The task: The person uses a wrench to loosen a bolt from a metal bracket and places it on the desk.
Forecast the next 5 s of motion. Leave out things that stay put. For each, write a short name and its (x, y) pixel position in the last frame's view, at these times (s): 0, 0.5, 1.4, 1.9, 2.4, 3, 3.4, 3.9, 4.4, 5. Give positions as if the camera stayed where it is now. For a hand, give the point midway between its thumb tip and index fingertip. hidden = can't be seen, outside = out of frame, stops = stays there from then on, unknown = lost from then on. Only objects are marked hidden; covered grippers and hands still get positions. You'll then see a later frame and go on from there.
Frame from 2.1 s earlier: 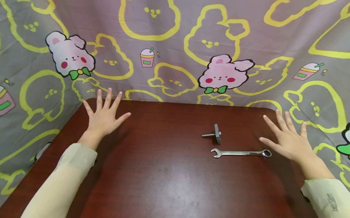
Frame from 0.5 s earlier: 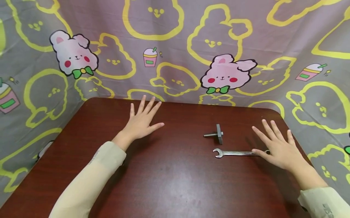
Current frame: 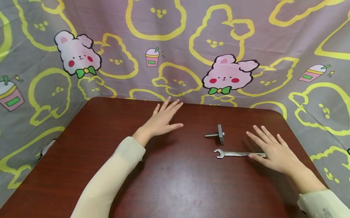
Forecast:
silver combination wrench: (243, 154) (243, 154) (241, 154) (243, 156) (243, 153) (243, 151) (244, 146) (242, 143) (234, 139) (216, 138)
gray square metal bracket with bolt: (220, 134) (220, 134) (220, 134) (220, 134) (220, 132) (214, 131) (207, 126) (204, 125) (195, 124) (186, 125)
left hand: (183, 114) (198, 118) (216, 126) (219, 130) (222, 134) (216, 131) (209, 126) (205, 124) (196, 124) (185, 126)
right hand: (248, 144) (245, 152) (248, 157) (248, 158) (250, 156) (249, 153) (250, 150) (248, 147) (237, 144) (220, 142)

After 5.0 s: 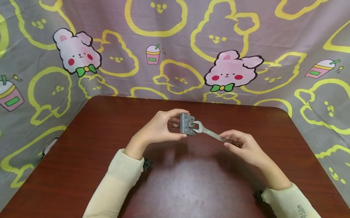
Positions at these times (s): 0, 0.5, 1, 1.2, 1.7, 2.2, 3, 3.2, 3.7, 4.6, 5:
silver combination wrench: (219, 137) (207, 136) (203, 136) (204, 137) (204, 133) (203, 130) (210, 123) (207, 122) (201, 126) (202, 130) (201, 131)
gray square metal bracket with bolt: (188, 124) (177, 125) (175, 126) (177, 128) (182, 140) (183, 147) (176, 125) (175, 118) (174, 115) (177, 142) (181, 152)
left hand: (187, 125) (177, 126) (173, 126) (174, 128) (180, 139) (182, 146) (174, 127) (173, 120) (173, 117) (175, 139) (179, 148)
right hand: (223, 142) (211, 140) (205, 140) (205, 141) (205, 134) (203, 130) (212, 124) (210, 124) (203, 129) stops

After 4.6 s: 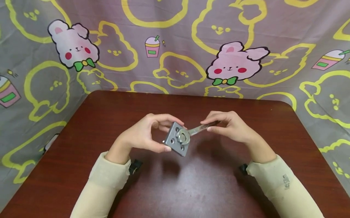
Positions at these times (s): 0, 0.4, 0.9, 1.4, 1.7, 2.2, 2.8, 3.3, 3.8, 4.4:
silver combination wrench: (203, 127) (203, 127) (212, 117) (207, 125) (203, 126) (203, 122) (201, 124) (199, 124) (210, 115) (207, 123)
gray square metal bracket with bolt: (178, 139) (182, 149) (177, 124) (176, 113) (177, 114) (174, 121) (178, 141) (181, 150) (176, 130) (173, 108)
left hand: (176, 136) (180, 145) (175, 125) (174, 115) (174, 115) (171, 121) (176, 139) (178, 148) (173, 130) (170, 111)
right hand: (205, 128) (206, 126) (214, 119) (210, 128) (205, 129) (204, 125) (202, 125) (200, 124) (212, 116) (209, 127)

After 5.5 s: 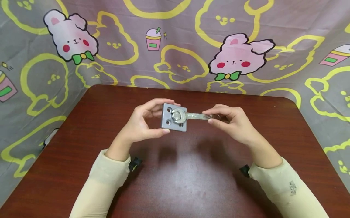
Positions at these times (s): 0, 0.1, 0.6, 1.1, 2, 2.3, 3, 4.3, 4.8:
silver combination wrench: (203, 116) (203, 117) (202, 119) (204, 117) (212, 125) (207, 127) (204, 122) (216, 114) (216, 122)
gray square metal bracket with bolt: (174, 117) (175, 123) (179, 140) (178, 143) (173, 112) (174, 113) (176, 121) (183, 134) (177, 113)
left hand: (171, 117) (172, 121) (177, 136) (175, 139) (170, 113) (171, 114) (173, 120) (180, 131) (174, 114)
right hand: (206, 118) (206, 118) (203, 119) (207, 116) (214, 127) (209, 128) (205, 123) (218, 115) (217, 125)

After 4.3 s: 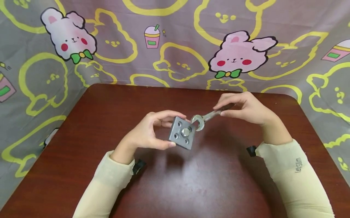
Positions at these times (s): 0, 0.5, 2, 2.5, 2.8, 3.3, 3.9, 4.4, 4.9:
silver combination wrench: (216, 113) (216, 121) (206, 119) (205, 118) (212, 112) (223, 114) (204, 114) (203, 116) (206, 119)
gray square metal bracket with bolt: (183, 133) (176, 112) (176, 128) (182, 142) (180, 139) (175, 114) (169, 103) (175, 109) (176, 130)
left hand: (180, 131) (173, 114) (173, 127) (180, 139) (178, 136) (172, 114) (166, 105) (172, 110) (174, 128)
right hand: (218, 114) (217, 123) (206, 120) (207, 118) (214, 114) (224, 116) (207, 117) (205, 117) (206, 121)

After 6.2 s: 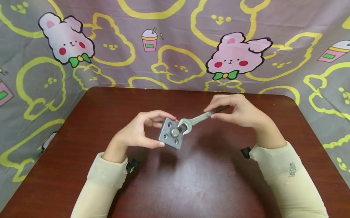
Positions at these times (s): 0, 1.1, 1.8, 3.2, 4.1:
silver combination wrench: (208, 114) (193, 113) (198, 120) (208, 121) (201, 121)
gray square metal bracket with bolt: (172, 133) (166, 103) (169, 132) (169, 110) (170, 117)
left hand: (169, 131) (164, 105) (167, 129) (165, 112) (167, 118)
right hand: (208, 117) (195, 116) (198, 121) (209, 123) (202, 123)

